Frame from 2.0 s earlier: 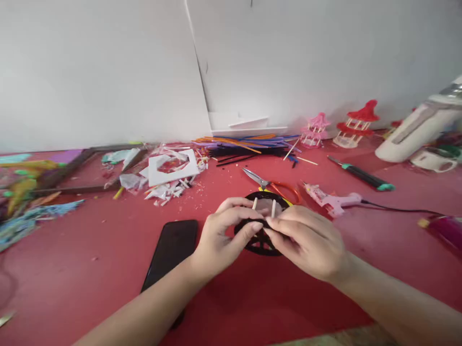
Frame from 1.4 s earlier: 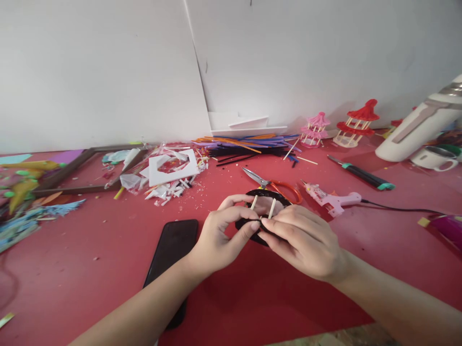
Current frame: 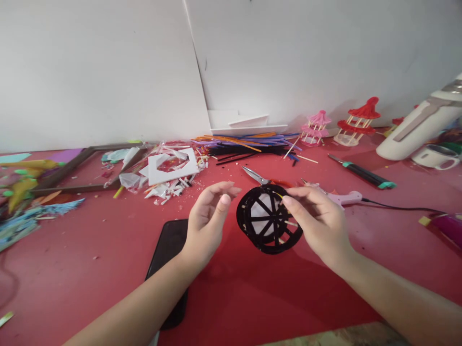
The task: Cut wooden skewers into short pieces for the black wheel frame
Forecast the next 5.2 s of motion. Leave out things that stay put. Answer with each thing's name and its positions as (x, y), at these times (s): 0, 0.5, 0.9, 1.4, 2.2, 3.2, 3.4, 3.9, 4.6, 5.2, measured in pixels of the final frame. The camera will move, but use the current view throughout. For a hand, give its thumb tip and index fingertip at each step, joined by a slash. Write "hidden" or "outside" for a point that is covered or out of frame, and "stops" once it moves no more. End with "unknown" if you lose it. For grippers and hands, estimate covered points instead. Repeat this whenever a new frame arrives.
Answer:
black wheel frame: (269, 219) (256, 228) (256, 228) (262, 254) (264, 269) (259, 266) (259, 250) (255, 218) (260, 223) (252, 228)
left hand: (229, 197)/(231, 187) (225, 199)/(232, 195) (244, 203)/(245, 192) (256, 224)/(261, 210) (263, 228)/(261, 235) (260, 228)/(263, 230) (252, 216)/(252, 207) (250, 233)/(258, 218) (261, 236)/(265, 233) (243, 209)/(246, 206)
right hand: (285, 201)/(285, 195) (283, 198)/(278, 193) (278, 203)/(273, 196) (270, 219)/(268, 219) (267, 224)/(271, 232) (240, 173)/(241, 176) (232, 175)/(227, 167) (266, 227)/(262, 218) (280, 232)/(265, 234) (271, 223)/(271, 221)

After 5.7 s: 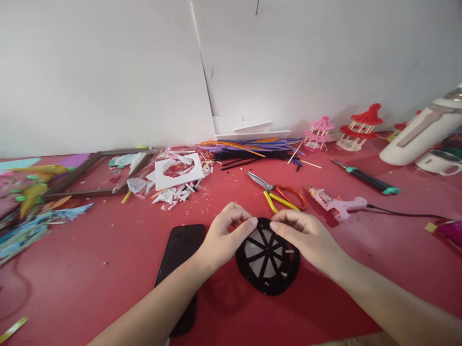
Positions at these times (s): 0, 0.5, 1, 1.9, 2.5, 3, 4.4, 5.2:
black wheel frame: (268, 256) (268, 257) (268, 257) (273, 278) (271, 270) (271, 273) (269, 255) (267, 229)
left hand: (256, 219)/(253, 232) (254, 221)/(251, 234) (255, 224)/(250, 234) (267, 239)/(263, 247) (262, 235)/(261, 240) (267, 238)/(260, 244) (263, 220)/(257, 236) (249, 208)/(251, 219)
right hand: (271, 224)/(271, 230) (275, 226)/(279, 236) (272, 224)/(279, 236) (270, 236)/(274, 245) (274, 222)/(271, 234) (269, 238)/(270, 241) (272, 220)/(276, 229) (282, 215)/(281, 214)

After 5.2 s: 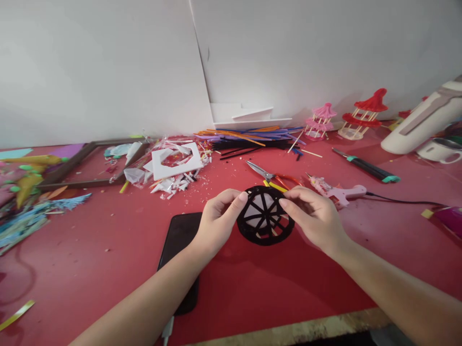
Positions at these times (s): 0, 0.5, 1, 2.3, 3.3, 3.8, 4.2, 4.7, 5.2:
black wheel frame: (266, 215) (262, 213) (241, 195) (198, 176) stops
bunch of wooden skewers: (295, 141) (295, 141) (295, 141) (285, 123) (299, 108) (308, 98) (291, 104) (270, 130) (236, 204)
pink hot glue gun: (337, 193) (337, 193) (349, 177) (344, 176) stops
left hand: (247, 195)/(250, 207) (243, 196)/(238, 190) (229, 188)/(223, 183) (200, 193)/(179, 189) (216, 204)/(204, 201) (219, 204)/(206, 195) (221, 207)/(209, 195) (222, 199)/(213, 194) (221, 195)/(231, 201)
right hand: (281, 202)/(280, 202) (351, 191)/(340, 177) (360, 173)/(351, 173) (283, 134)/(286, 131) unknown

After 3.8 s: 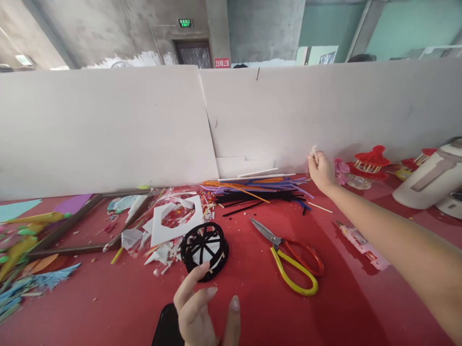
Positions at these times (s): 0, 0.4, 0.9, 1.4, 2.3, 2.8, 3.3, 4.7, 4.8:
black wheel frame: (204, 251) (204, 251) (204, 251) (204, 251) (204, 251) (204, 251) (204, 251) (204, 251) (246, 276)
bunch of wooden skewers: (314, 156) (300, 182) (280, 199) (248, 325) (267, 248) (278, 276) (308, 316) (289, 242) (296, 251)
left hand: (227, 294)/(214, 293) (229, 299)/(217, 294) (231, 295)/(221, 290) (231, 294)/(243, 301) (253, 289)/(252, 322) (209, 258)/(220, 274) (177, 187)/(174, 179) (265, 324)/(228, 242) (261, 315)/(225, 244)
right hand: (307, 157)/(308, 156) (298, 164)/(296, 169) (278, 201)/(275, 212) (258, 301)/(249, 296) (274, 201)/(274, 220) (262, 247)/(256, 253) (284, 249)/(275, 276) (296, 232)/(297, 236) (297, 237)/(296, 239)

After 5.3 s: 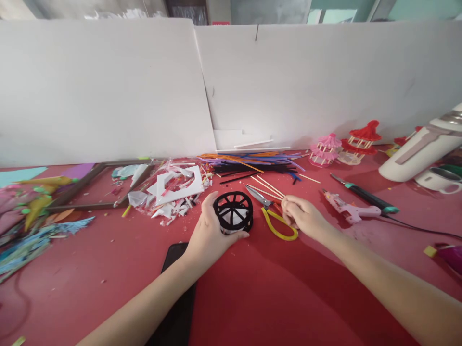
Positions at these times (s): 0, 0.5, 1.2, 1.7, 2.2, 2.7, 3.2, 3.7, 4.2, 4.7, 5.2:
black wheel frame: (233, 213) (248, 216) (249, 226) (259, 222) (249, 229) (252, 235) (254, 236) (248, 238) stops
left hand: (244, 231)/(217, 195) (249, 235)/(237, 195) (255, 262)/(234, 201) (237, 220)/(235, 216) (235, 231)/(227, 227) (239, 233)/(230, 231) (235, 231)/(231, 232) (233, 229)/(225, 222) (238, 256)/(245, 256) (231, 257)/(242, 257) (235, 256)/(237, 243)
right hand: (284, 205)/(289, 217) (279, 221)/(281, 226) (268, 235)/(261, 212) (275, 225)/(271, 207) (279, 227)/(268, 215) (270, 226)/(272, 234) (271, 224)/(276, 235) (266, 227)/(273, 230) (271, 250)/(262, 252) (269, 251)/(262, 252) (270, 256)/(262, 252)

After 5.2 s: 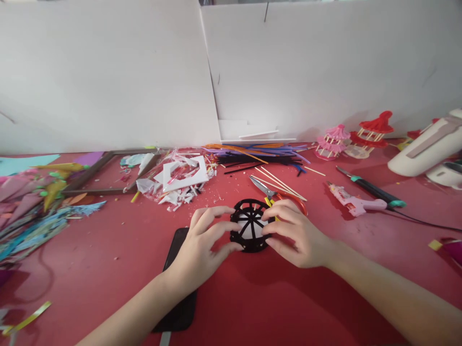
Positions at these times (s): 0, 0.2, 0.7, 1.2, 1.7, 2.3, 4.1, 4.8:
scissors with yellow and red handles: (276, 199) (276, 199) (276, 199) (279, 206) (327, 257) (322, 280) (309, 214) (302, 206)
white foam board with cut-out hole: (185, 173) (185, 173) (185, 173) (185, 173) (185, 173) (185, 173) (182, 175) (172, 175)
left hand: (237, 240)/(240, 229) (234, 238)/(242, 236) (234, 235)/(241, 238) (236, 234)/(239, 239) (238, 230)/(244, 235) (239, 237)/(244, 241) (184, 180)/(189, 178) (215, 171)/(216, 161)
right hand: (271, 241)/(263, 237) (268, 242)/(261, 238) (274, 222)/(269, 217) (302, 218)/(297, 214) (328, 262)/(336, 248) (323, 289)/(336, 265) (304, 220)/(320, 227) (291, 215)/(304, 224)

